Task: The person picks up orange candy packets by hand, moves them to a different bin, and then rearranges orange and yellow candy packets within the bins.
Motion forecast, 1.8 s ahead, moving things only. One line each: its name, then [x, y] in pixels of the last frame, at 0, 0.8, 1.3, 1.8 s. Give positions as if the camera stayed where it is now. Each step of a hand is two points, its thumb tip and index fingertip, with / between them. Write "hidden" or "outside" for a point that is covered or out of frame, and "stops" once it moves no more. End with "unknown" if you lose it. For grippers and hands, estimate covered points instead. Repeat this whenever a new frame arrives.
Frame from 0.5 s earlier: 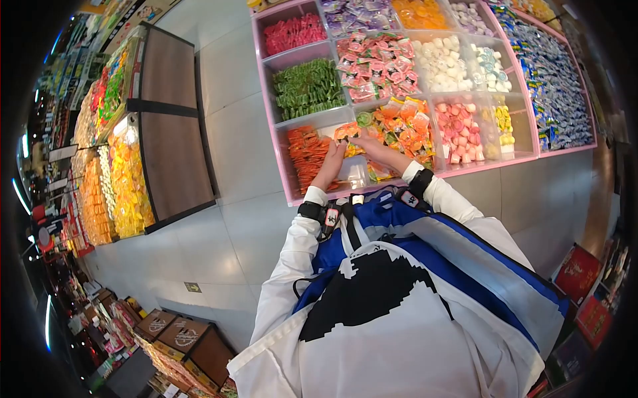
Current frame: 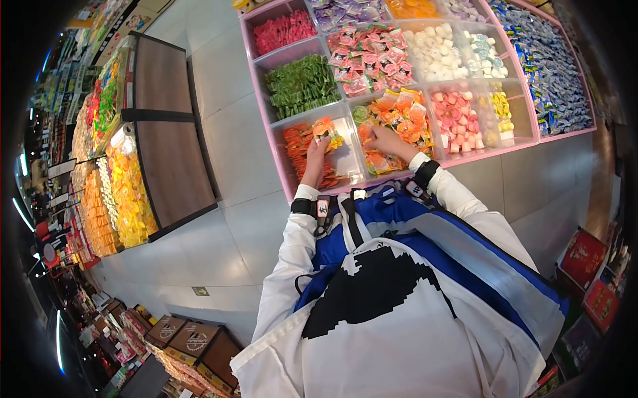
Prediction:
orange candy packets: [325, 131] [342, 132] [325, 130] [325, 134]
orange and yellow candy packet: [367, 134] [362, 140] [346, 136] [345, 139]
left hand: [327, 137]/[329, 131] [345, 144]/[345, 135] [329, 138]/[329, 131] [331, 145]/[331, 138]
right hand: [363, 143]/[367, 135] [359, 135]/[364, 135] [351, 138]/[348, 131] [349, 144]/[349, 136]

